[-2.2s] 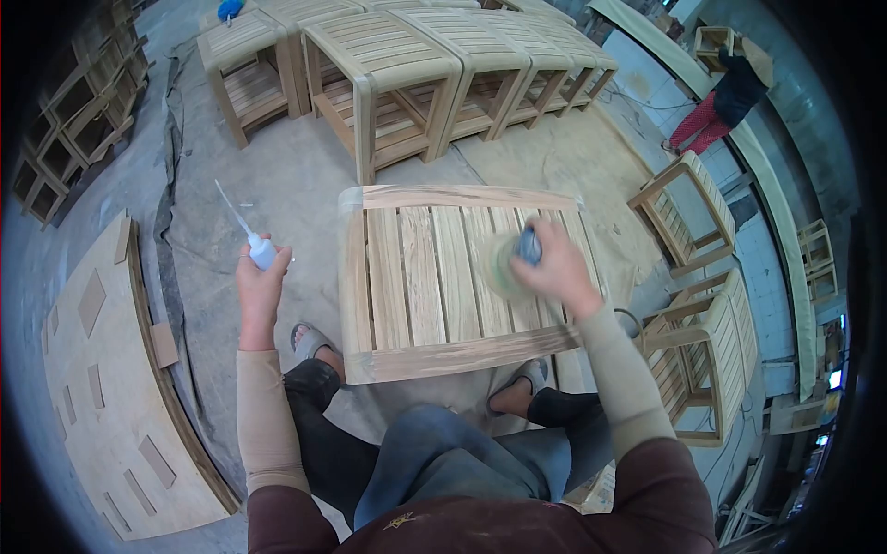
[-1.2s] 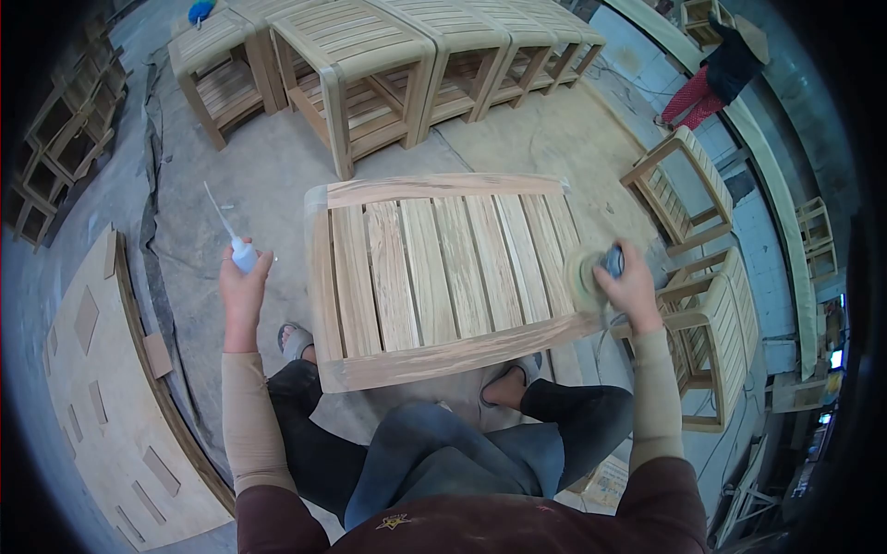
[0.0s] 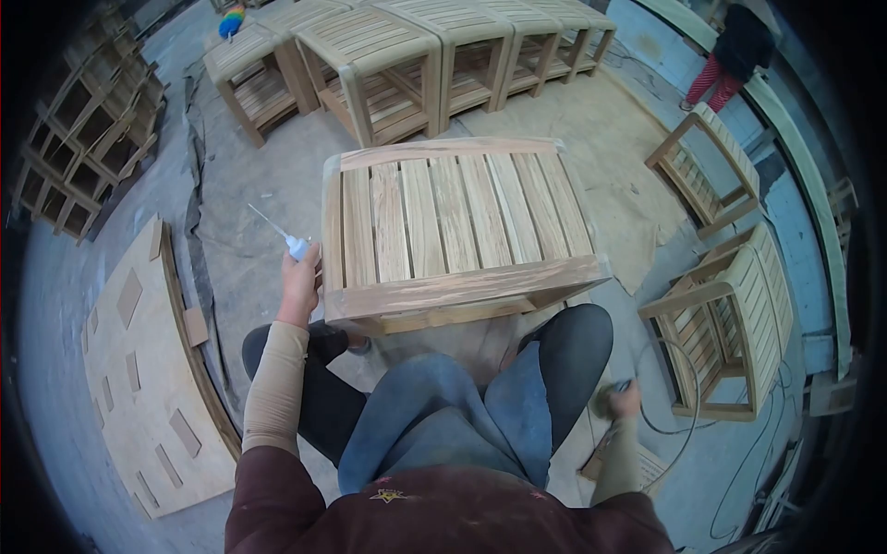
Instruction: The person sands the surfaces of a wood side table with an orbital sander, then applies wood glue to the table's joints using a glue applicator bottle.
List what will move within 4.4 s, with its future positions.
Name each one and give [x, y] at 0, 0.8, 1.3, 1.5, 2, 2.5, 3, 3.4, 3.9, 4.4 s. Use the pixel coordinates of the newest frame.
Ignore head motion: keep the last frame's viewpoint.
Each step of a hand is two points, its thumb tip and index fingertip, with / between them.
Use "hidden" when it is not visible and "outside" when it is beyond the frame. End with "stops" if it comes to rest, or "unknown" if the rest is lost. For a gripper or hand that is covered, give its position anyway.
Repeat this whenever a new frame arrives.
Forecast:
orbital sander: [611, 397] hidden hidden hidden hidden hidden hidden hidden [521, 469] [521, 469]
glue applicator bottle: [298, 248] [314, 283] [308, 285] [307, 290] [310, 283] [307, 281] [325, 214] [349, 148] [591, 146] [623, 190]
slatted wood side table: [457, 229] [457, 229] [455, 226] [453, 225] [458, 229] [459, 237] [454, 224] [524, 220] [653, 291] [633, 313]
left hand: [315, 242]/[307, 242] [358, 285]/[299, 264] [340, 294]/[296, 268] [338, 296]/[298, 267] [346, 299]/[303, 261] [332, 280]/[314, 261] [329, 236]/[342, 237] [381, 149]/[374, 158] [607, 158]/[597, 160] [635, 198]/[623, 200]
right hand: [611, 392]/[627, 382] [534, 436]/[543, 440] [646, 266]/[647, 261] [582, 264]/[598, 230] [593, 267]/[600, 241] [605, 253]/[604, 240] [583, 189]/[583, 199] [673, 250]/[656, 257] [750, 385]/[731, 389] [685, 465]/[682, 478]

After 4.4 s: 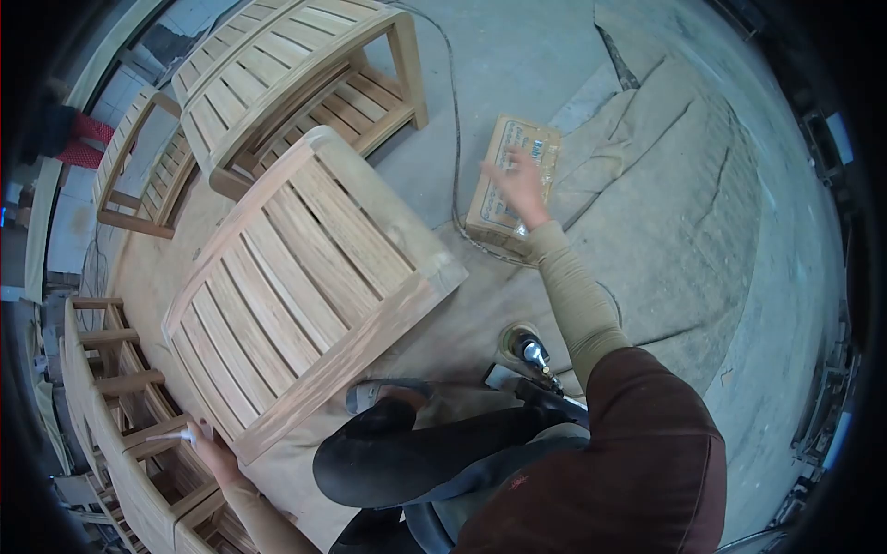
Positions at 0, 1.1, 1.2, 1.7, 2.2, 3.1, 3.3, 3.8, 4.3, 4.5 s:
glue applicator bottle: [190, 435] hidden hidden hidden [251, 515] [195, 433] [183, 400] [181, 365] outside outside
slatted wood side table: [302, 288] [290, 292] [290, 292] [290, 292] [290, 292] [309, 261] [323, 217] [385, 144] [399, 148] [399, 148]
cardboard box: [513, 183] [541, 178] [548, 179] [678, 246] [687, 347] stops
left hand: [187, 421]/[196, 416] [254, 506]/[256, 496] [248, 510]/[252, 500] [254, 513]/[246, 509] [251, 494]/[235, 484] [189, 425]/[195, 415] [180, 392]/[187, 384] [179, 365]/[186, 364] outside outside
right hand: [484, 164]/[509, 147] [534, 224]/[539, 220] [530, 215]/[535, 213] [674, 303]/[676, 300] [665, 351]/[680, 350] [370, 177]/[379, 187] [418, 114]/[422, 128] [508, 105]/[507, 79] [514, 375]/[516, 371] [473, 378]/[477, 372]

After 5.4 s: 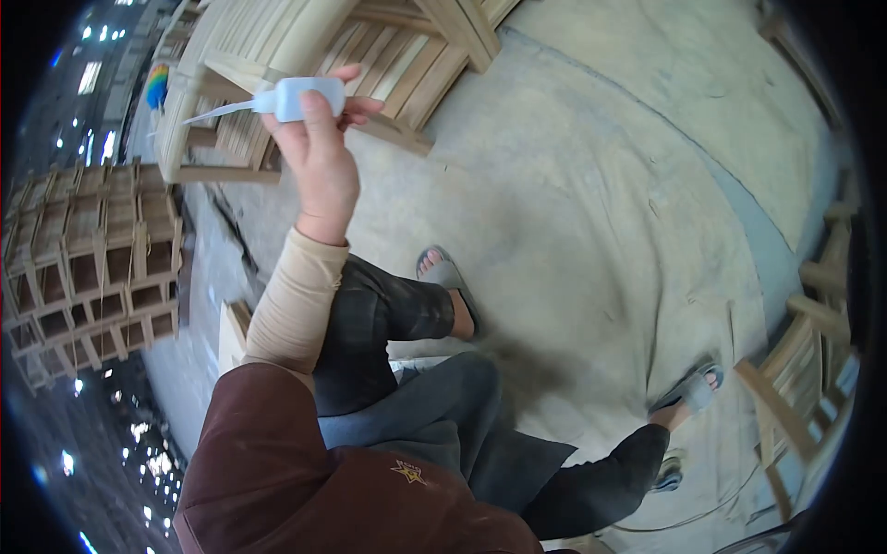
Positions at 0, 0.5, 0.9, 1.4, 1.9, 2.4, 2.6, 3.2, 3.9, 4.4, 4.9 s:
glue applicator bottle: [305, 100] [146, 206] [147, 209] [148, 195] [217, 178] [338, 221] [345, 219] [349, 222] [255, 340] [253, 340] hidden
slatted wood side table: [346, 48] [346, 48] [326, 17] [384, 28] [650, 244] [672, 261] [676, 270] [671, 259] [659, 265] stops
left hand: [299, 89]/[304, 82] [136, 204]/[156, 189] [143, 203]/[155, 192] [147, 188]/[156, 179] [228, 184]/[236, 168] [371, 258]/[365, 207] [388, 278]/[366, 201] [386, 283]/[375, 203] [269, 357]/[257, 325] [267, 365]/[256, 331] unknown
right hand: [577, 450]/[578, 452] [626, 525]/[635, 514] [241, 82]/[289, 69] [320, 71]/[349, 65] [687, 509]/[692, 481] outside/[666, 533] [627, 548]/[671, 523] [631, 540]/[676, 512] [630, 545]/[669, 517] [641, 542]/[671, 516] [638, 546]/[670, 519]

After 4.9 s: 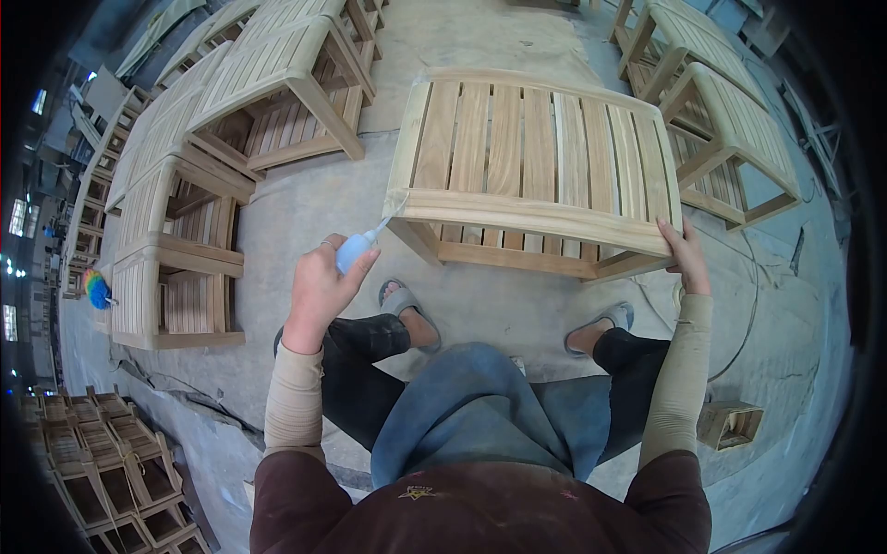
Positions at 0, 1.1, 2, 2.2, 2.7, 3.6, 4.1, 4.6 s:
glue applicator bottle: hidden [348, 277] [409, 61] [406, 64] [400, 71] [391, 83] [382, 91] [612, 97]
slatted wood side table: [534, 166] [531, 163] [533, 153] [533, 155] [531, 170] [532, 168] [531, 165] [567, 159]
right hand: [663, 217]/[669, 214] [664, 216]/[669, 209] [650, 99]/[648, 116] [656, 107]/[655, 119] [654, 104]/[653, 115] [655, 105]/[656, 119] [658, 105]/[659, 119] [677, 183]/[681, 179]

